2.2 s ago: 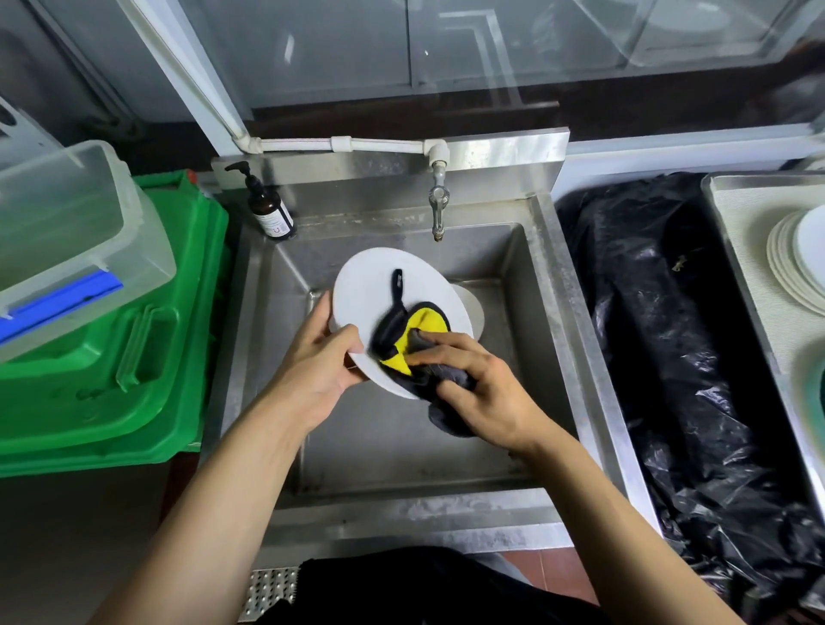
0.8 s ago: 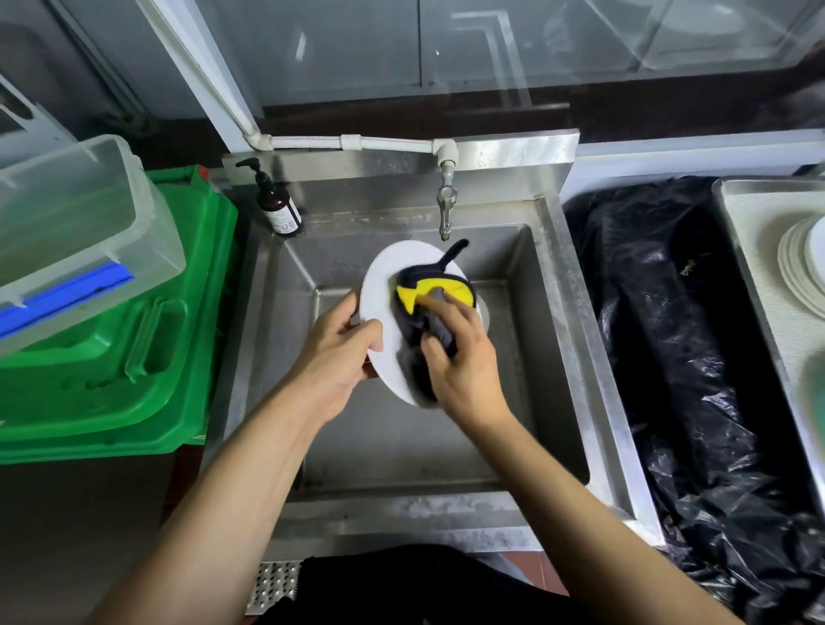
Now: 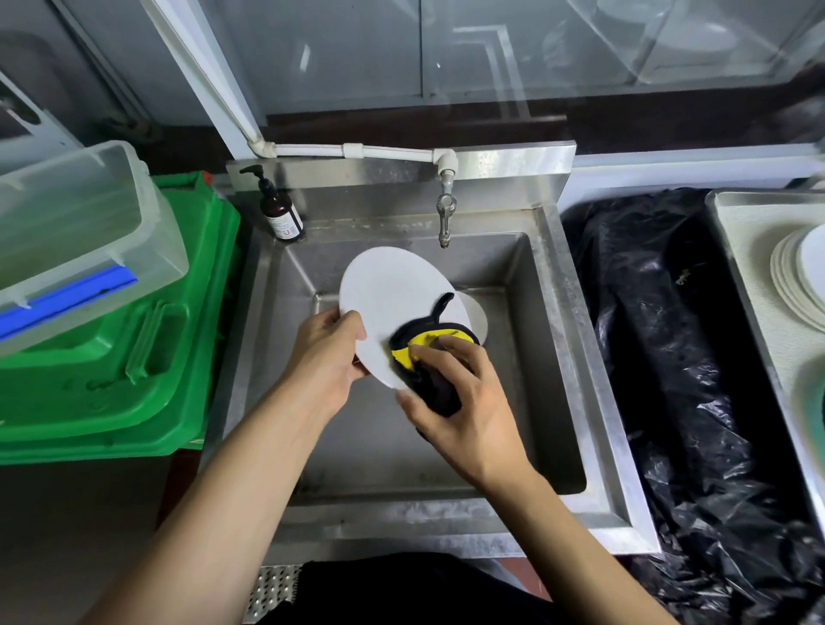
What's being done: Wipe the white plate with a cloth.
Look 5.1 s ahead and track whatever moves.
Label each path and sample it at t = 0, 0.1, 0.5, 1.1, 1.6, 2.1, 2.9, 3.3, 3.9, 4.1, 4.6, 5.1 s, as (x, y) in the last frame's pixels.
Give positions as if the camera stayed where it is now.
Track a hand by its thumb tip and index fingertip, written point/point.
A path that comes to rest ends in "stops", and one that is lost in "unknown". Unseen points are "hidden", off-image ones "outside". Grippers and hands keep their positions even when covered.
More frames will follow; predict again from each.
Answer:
white plate: (404, 318) (404, 323) (387, 314) (428, 306) (418, 315) (401, 327) (410, 340) (407, 348) (401, 342) (401, 330) (392, 337) (388, 319)
gray and yellow cloth: (434, 357) (434, 355) (428, 351) (495, 381) (484, 399) (508, 348) (451, 276) (415, 278) (410, 265) (455, 298) (408, 287) (409, 311)
left hand: (357, 338)/(369, 323) (360, 339)/(370, 324) (372, 311)/(375, 305) (361, 315)/(361, 329) (353, 286)/(374, 289) (358, 289)/(368, 288) (382, 282)/(400, 310) (390, 284)/(394, 328) (383, 271)/(390, 310) (376, 276)/(363, 325) (369, 280)/(384, 306) (368, 266)/(382, 310)
right hand: (404, 400)/(416, 354) (399, 410)/(415, 355) (422, 371)/(420, 347) (483, 332)/(473, 336) (482, 345)/(464, 349) (517, 334)/(511, 348) (459, 288)/(458, 255) (421, 290)/(422, 253) (417, 278)/(420, 241) (462, 304)/(462, 283) (411, 311)/(417, 272) (407, 328)/(414, 291)

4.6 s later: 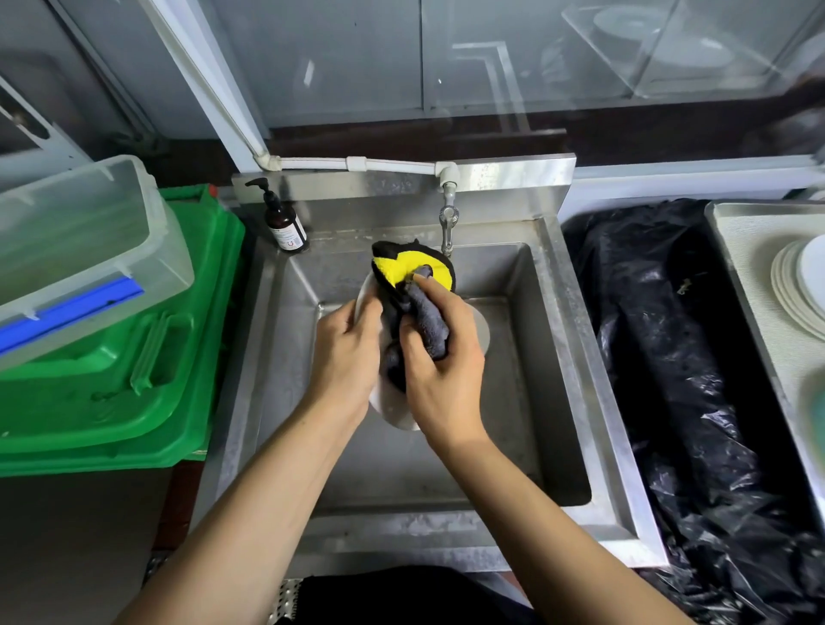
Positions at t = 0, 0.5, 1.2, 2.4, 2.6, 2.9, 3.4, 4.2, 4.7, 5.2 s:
white plate: (397, 348) (393, 331) (387, 324) (400, 338) (391, 341) (381, 331) (385, 330) (388, 349) (386, 317) (385, 311)
gray and yellow cloth: (412, 299) (414, 322) (403, 322) (417, 267) (389, 284) (385, 324) (429, 344) (380, 278) (463, 319) (463, 395)
left hand: (374, 292)/(389, 318) (374, 279)/(388, 322) (364, 281)/(388, 302) (380, 278)/(395, 304) (371, 286)/(388, 292) (368, 284)/(386, 298) (355, 284)/(368, 295) (364, 291)/(387, 297) (337, 272)/(350, 282) (340, 276)/(358, 283)
right hand: (416, 322)/(422, 284) (411, 339)/(418, 303) (398, 348)/(403, 311) (425, 280)/(417, 250) (396, 307)/(389, 269) (388, 349)/(379, 311) (429, 347)/(427, 321) (394, 289)/(376, 256) (474, 322)/(464, 306) (486, 386)/(476, 380)

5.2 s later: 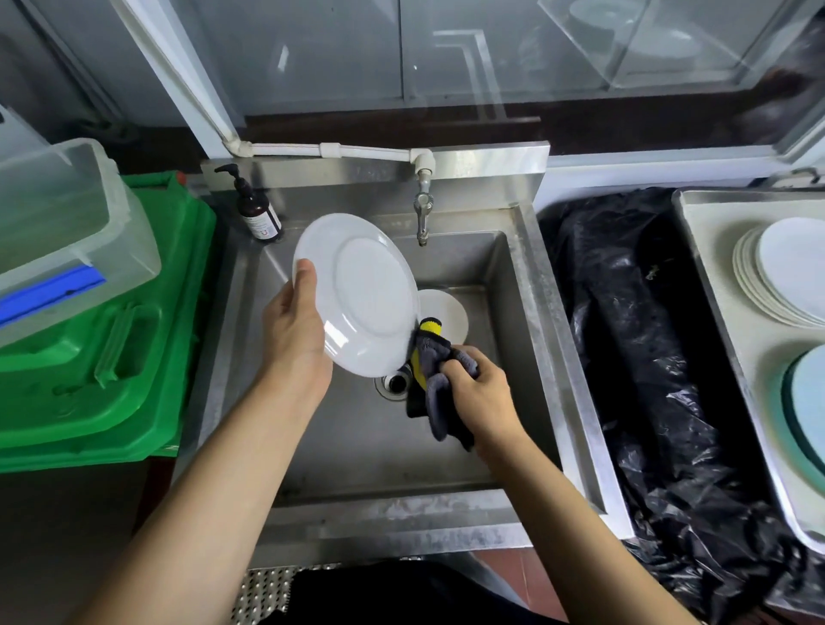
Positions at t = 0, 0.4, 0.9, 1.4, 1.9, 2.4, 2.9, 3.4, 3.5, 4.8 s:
white plate: (356, 295) (394, 336) (420, 332) (458, 343) (425, 350) (472, 352) (559, 354) (680, 354) (710, 350) (780, 281)
gray and yellow cloth: (438, 380) (569, 369) (568, 392) stops
left hand: (309, 260)/(327, 267) (366, 297)/(377, 304) (430, 300)/(419, 344) (481, 352)/(479, 351) (457, 372)/(447, 342) (398, 333)/(398, 312) (502, 324)/(516, 311) (699, 300)/(713, 293) (732, 295)/(746, 287) (815, 261)/outside
right hand: (459, 370)/(449, 364) (552, 397)/(565, 375) (539, 358)/(542, 344) (502, 313)/(498, 331) (512, 357)/(500, 359) (575, 367)/(564, 362) (692, 386)/(687, 377) outside outside outside

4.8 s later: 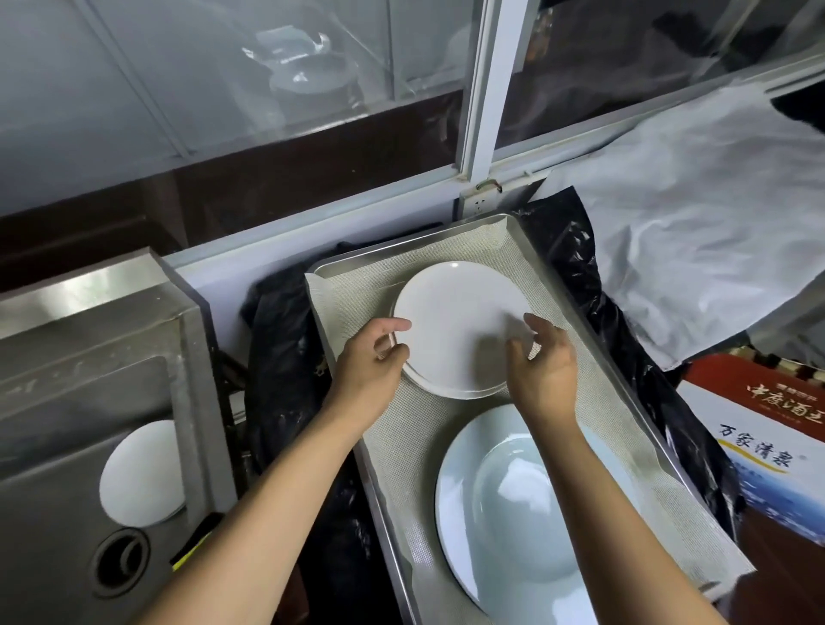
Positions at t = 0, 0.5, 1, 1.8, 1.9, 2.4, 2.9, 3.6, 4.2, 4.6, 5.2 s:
white plate: (146, 473) (146, 473) (146, 473) (146, 473) (146, 473) (146, 473) (145, 475) (132, 489) (25, 614) outside outside
left hand: (400, 351)/(412, 328) (306, 430)/(325, 408) outside/(68, 614) outside outside outside (89, 512)/(87, 488) (78, 534)/(72, 506) outside outside outside
right hand: (511, 343)/(517, 323) (407, 400)/(393, 379) (158, 554)/(130, 550) outside outside (112, 553)/(105, 546) (187, 473)/(185, 469) (177, 488)/(179, 474) (41, 598)/(56, 579) outside outside

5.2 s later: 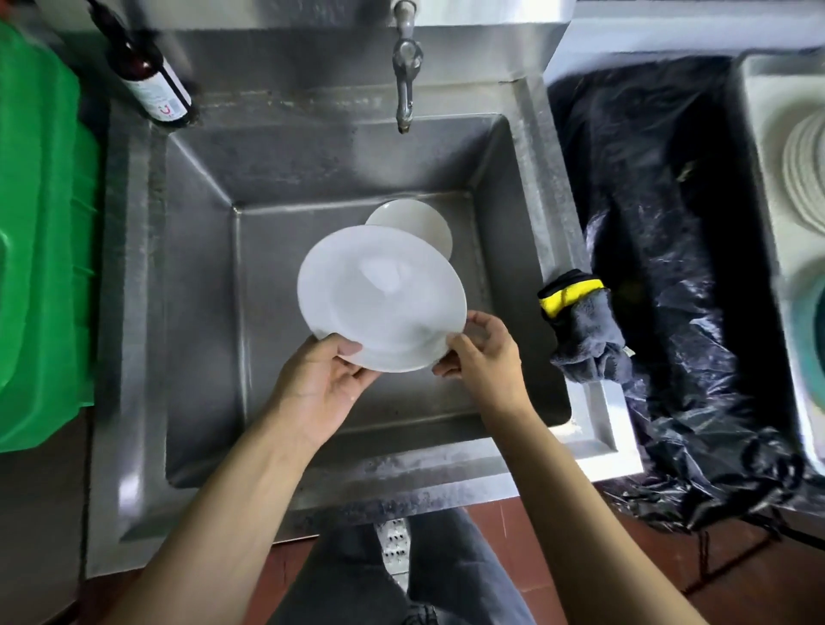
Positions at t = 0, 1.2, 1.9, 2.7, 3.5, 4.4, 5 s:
gray and yellow cloth: (584, 327) (581, 304) (489, 284) (422, 284) (366, 306) (376, 328) (462, 322)
white plate: (382, 298) (462, 320) (438, 389) (369, 410) (413, 396) (393, 369) (384, 368)
left hand: (365, 353)/(362, 315) (412, 386)/(422, 331) (382, 453)/(394, 352) (336, 471)/(348, 360) (372, 467)/(380, 346) (360, 431)/(365, 330) (355, 427)/(343, 320)
right hand: (458, 337)/(464, 321) (586, 332)/(609, 301) (493, 322)/(512, 263) (411, 324)/(412, 271) (363, 383)/(345, 313) (385, 390)/(354, 338) (470, 353)/(471, 310)

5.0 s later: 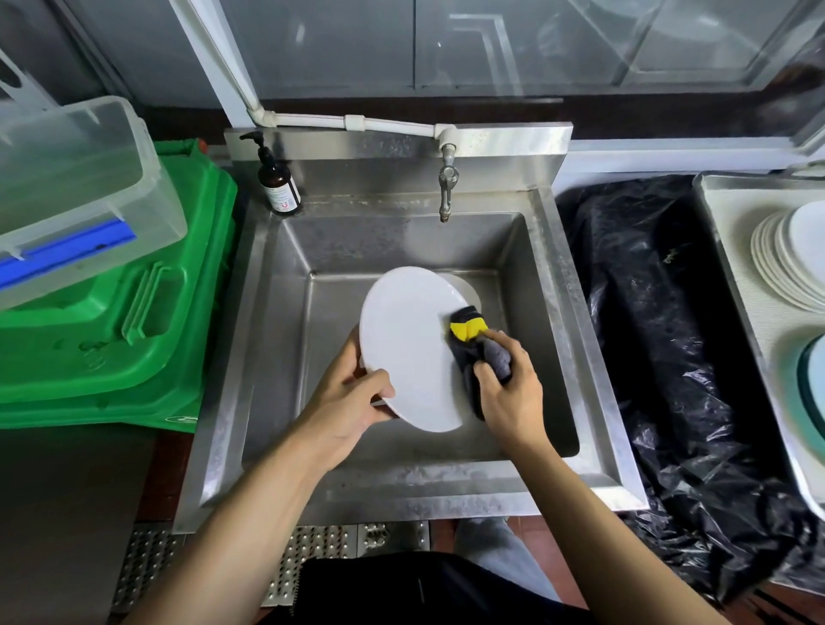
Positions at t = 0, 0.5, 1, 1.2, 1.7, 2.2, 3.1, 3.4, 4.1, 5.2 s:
gray and yellow cloth: (478, 350) (411, 344) (404, 329) (407, 320) (403, 291) (429, 296) (429, 364) (479, 354) (392, 314) (437, 297)
white plate: (419, 348) (427, 335) (424, 321) (424, 328) (425, 336) (423, 338) (406, 329) (415, 344) (420, 328) (424, 336)
left hand: (397, 392)/(395, 322) (408, 387)/(412, 319) (399, 380)/(407, 311) (404, 381)/(408, 306) (400, 380)/(405, 309) (400, 384)/(407, 311) (378, 371)/(372, 305) (385, 381)/(383, 310) (387, 372)/(396, 311) (396, 374)/(393, 304)
right hand: (481, 365)/(481, 333) (426, 379)/(401, 335) (417, 369)/(393, 326) (418, 346)/(401, 303) (407, 328)/(391, 286) (421, 322)/(415, 285) (441, 401)/(415, 363) (485, 374)/(477, 340) (407, 348)/(383, 305) (437, 324)/(426, 290)

